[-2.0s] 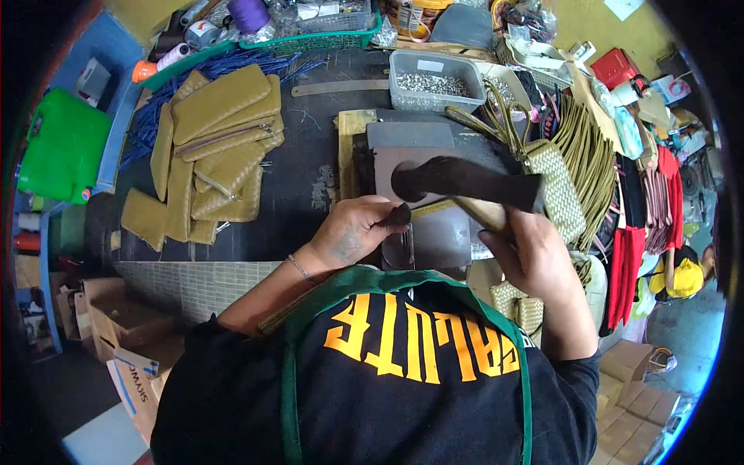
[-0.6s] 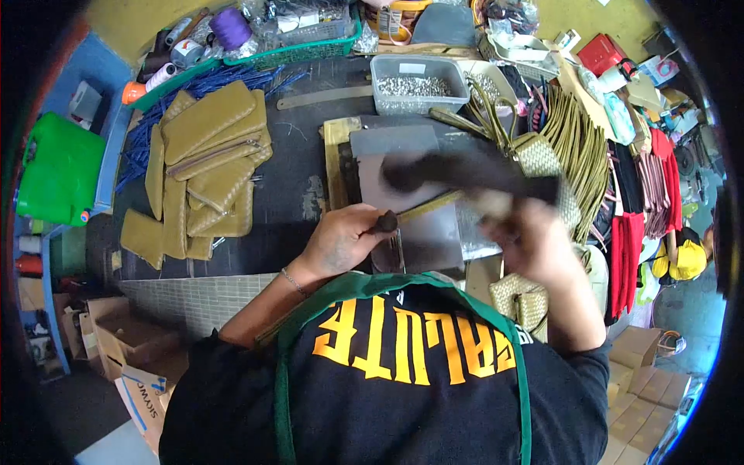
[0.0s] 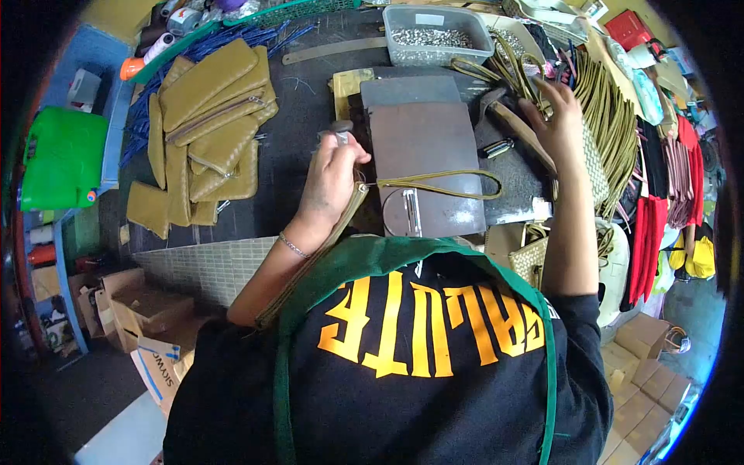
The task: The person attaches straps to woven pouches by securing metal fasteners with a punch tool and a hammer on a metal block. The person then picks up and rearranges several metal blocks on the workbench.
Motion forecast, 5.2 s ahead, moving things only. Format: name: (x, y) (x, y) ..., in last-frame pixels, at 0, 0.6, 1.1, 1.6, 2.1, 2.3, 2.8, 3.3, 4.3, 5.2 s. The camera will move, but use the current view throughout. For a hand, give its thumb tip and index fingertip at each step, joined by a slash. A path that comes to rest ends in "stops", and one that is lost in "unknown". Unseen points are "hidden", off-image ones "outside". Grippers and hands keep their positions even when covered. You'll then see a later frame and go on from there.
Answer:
metal punch tool: (342, 136) (351, 156) (350, 155) (342, 152) (329, 152) (326, 149) (314, 140) (330, 137) (342, 132) hidden
olive woven pouch with strap: (319, 251) (314, 243) (314, 242) (314, 235) (319, 231) (321, 229) (314, 226) (318, 226) (329, 219) (335, 68)
left hand: (350, 147)/(359, 148) (370, 174)/(363, 169) (369, 170)/(363, 166) (359, 168)/(353, 164) (359, 175)/(340, 167) (358, 170)/(336, 162) (339, 160)/(324, 155) (372, 158)/(340, 154) (366, 135)/(355, 129) outside
right hand: (518, 110)/(527, 85) (416, 181)/(410, 167) (413, 181)/(407, 168) (401, 179)/(395, 161) (391, 161)/(394, 154) (385, 156)/(391, 153) (399, 140)/(401, 123) (380, 148)/(373, 154) (422, 128)/(414, 111) (464, 139)/(455, 121)

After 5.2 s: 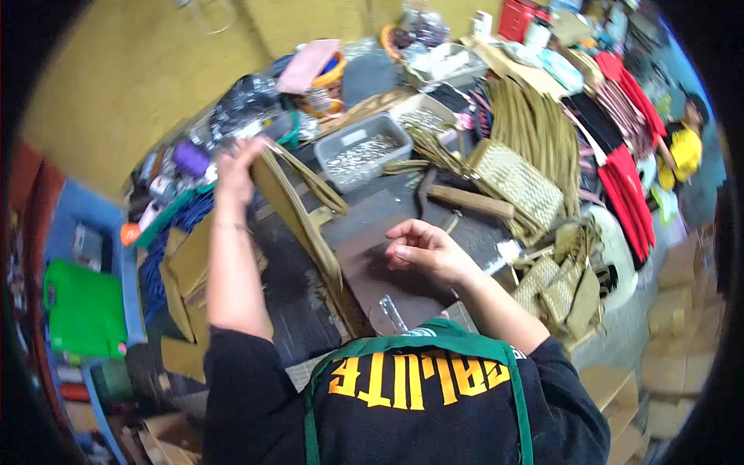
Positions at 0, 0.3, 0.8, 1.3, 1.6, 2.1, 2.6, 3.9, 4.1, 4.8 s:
metal punch tool: hidden hidden (249, 282) (383, 207) (344, 200) hidden hidden (330, 262) (342, 267) (355, 274)
olive woven pouch with strap: (296, 219) (292, 164) (293, 174) stops
olive woven pouch with strap: (516, 186) (516, 186) (527, 179) (485, 84) (356, 180) (345, 316) (357, 333) (336, 333) (337, 336) (332, 341)
left hand: (257, 141)/(252, 149) (261, 117)/(265, 118) (257, 267)/(264, 279) (415, 186)/(391, 194) (332, 196)/(330, 195) (309, 288)/(310, 283) (342, 310)/(340, 305) (347, 268)/(352, 256) (359, 276)/(359, 259) (374, 283)/(369, 276)
right hand: (398, 249)/(390, 236) (453, 237)/(458, 227) (460, 163)/(468, 151) (470, 63)/(489, 66) (359, 125)/(368, 128) (359, 202)/(362, 188) (412, 242)/(430, 238) stops

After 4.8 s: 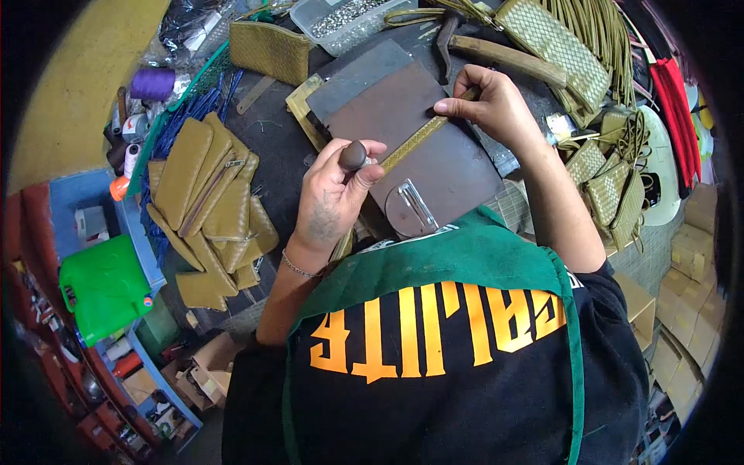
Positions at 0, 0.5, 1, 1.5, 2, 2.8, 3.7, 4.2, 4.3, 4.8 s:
metal punch tool: (356, 157) (365, 178) (366, 190) hidden hidden hidden hidden hidden (459, 141) hidden
olive woven pouch with strap: (342, 246) (356, 245) (342, 256) (323, 247) (329, 241) (326, 244) (333, 290) (345, 299) (344, 295) (350, 281)
left hand: (385, 168)/(378, 157) (389, 187)/(377, 171) (365, 197)/(351, 176) (325, 177)/(321, 175) (337, 179)/(332, 177) (337, 182)/(331, 179) (371, 231)/(367, 224) (391, 239)/(386, 233) (392, 235)/(385, 230) (384, 227)/(372, 221)
right hand: (434, 109)/(461, 100) (441, 113)/(448, 83) (393, 198)/(357, 190) (512, 44)/(493, 25) (429, 200)/(386, 176) (428, 204)/(386, 175) (430, 164)/(404, 149) (479, 195)/(449, 169) (473, 184)/(446, 161) (485, 187)/(470, 173)

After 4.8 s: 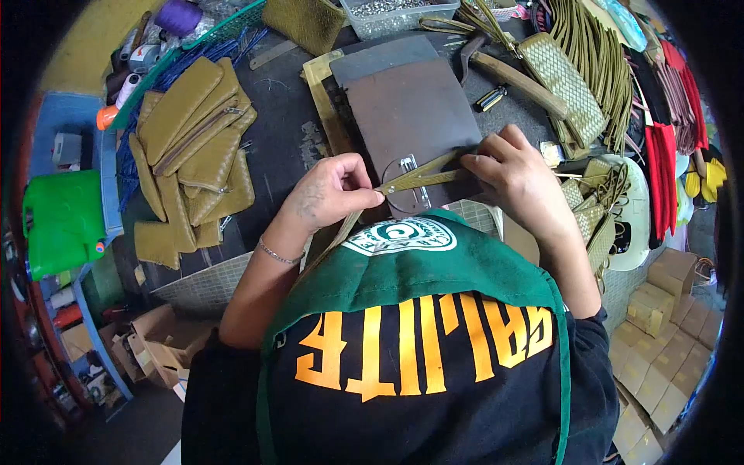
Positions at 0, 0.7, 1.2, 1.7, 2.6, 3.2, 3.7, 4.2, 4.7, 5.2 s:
olive woven pouch with strap: (330, 245) (335, 227) (336, 227) (307, 256) (412, 236) (408, 227) (414, 230) (407, 234) (388, 234) hidden
brown metal block: (415, 134) (415, 134) (415, 134) (415, 134) (419, 139) (414, 136) (413, 138) (427, 158) (429, 155) (440, 169)
gray metal block: (384, 59) (384, 59) (384, 59) (384, 59) (373, 63) (367, 65) (374, 57) (458, 78) (497, 113) (496, 117)
left hand: (376, 199)/(366, 191) (379, 188)/(372, 178) (378, 189)/(372, 183) (283, 204)/(301, 206) (428, 211)/(406, 217) (427, 208)/(384, 189) (410, 208)/(385, 195) (410, 218)/(357, 191) (395, 212)/(378, 193) (408, 233)/(395, 208)
right hand: (485, 178)/(474, 162) (443, 196)/(420, 177) (443, 192)/(419, 169) (492, 99)/(485, 82) (407, 72)/(397, 42) (393, 81)/(374, 43) (398, 77)/(389, 39) (469, 111)/(484, 69) (497, 110)/(492, 97) (501, 127)/(516, 86)

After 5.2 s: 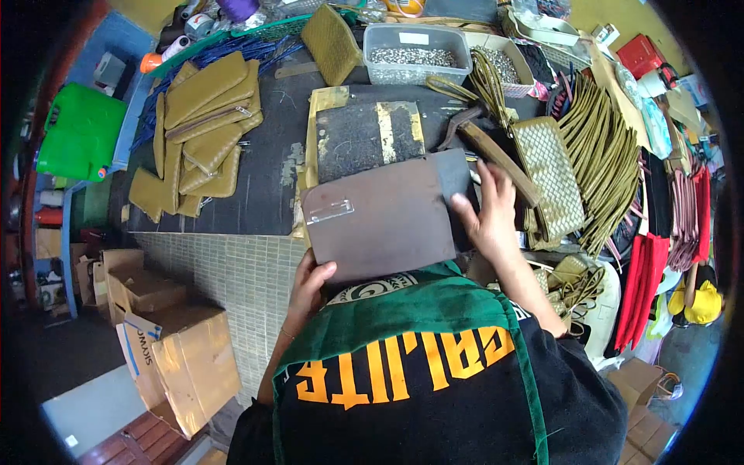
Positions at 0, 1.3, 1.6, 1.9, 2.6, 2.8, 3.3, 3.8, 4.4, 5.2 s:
olive woven pouch with strap: hidden hidden hidden hidden hidden hidden (292, 363) (262, 359) (261, 344) (261, 346)
brown metal block: (379, 221) (404, 231) (418, 228) (418, 225) (421, 228) (425, 236) (410, 204) (363, 165) (375, 158) (375, 158)
gray metal block: (453, 188) (392, 208) (393, 201) (394, 201) (394, 197) (394, 205) (254, 280) (208, 295) (222, 274) (249, 258)
left hand: (330, 265)/(334, 242) (323, 244)/(335, 240) (341, 245)/(351, 242) (342, 246)/(352, 244) (343, 246)/(354, 241) (347, 261)/(356, 255) (231, 353)/(238, 328) (200, 361)/(206, 344) (204, 342)/(212, 322) (225, 333)/(233, 309)
right hand: (452, 199)/(483, 163) (456, 247)/(481, 218) (465, 226)/(488, 203) (464, 222)/(492, 200) (467, 244)/(456, 238) (472, 255)/(465, 243) (470, 209)/(457, 194) (409, 150)/(403, 147) (329, 158)/(337, 109) (294, 175)/(293, 127)

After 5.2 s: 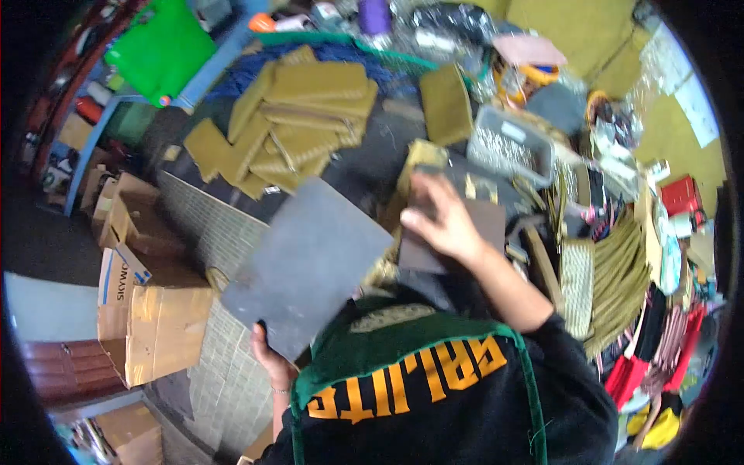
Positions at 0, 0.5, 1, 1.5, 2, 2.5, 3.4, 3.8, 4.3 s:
olive woven pouch with strap: (284, 352) (285, 354) (227, 270) (274, 271) (288, 307) (306, 300) (330, 265) (335, 253) (343, 249)
gray metal block: (307, 267) (311, 256) (360, 110) (609, 106) (584, 115) (569, 114) (551, 124) hidden hidden
left hand: (252, 327)/(266, 306) (233, 327)/(260, 310) (222, 237)/(234, 253) (267, 225)/(285, 242) (272, 271)/(279, 271) (288, 269)/(295, 270) (353, 232)/(368, 233) (398, 239)/(406, 243) (386, 246)/(386, 239)
right hand: (402, 221)/(413, 176) (374, 226)/(372, 193) (430, 136)/(446, 124) (626, 123)/(647, 102) (595, 111)/(584, 80) (579, 100)/(578, 71) (483, 242)/(507, 222) (472, 254)/(510, 235) (435, 265)/(430, 245)

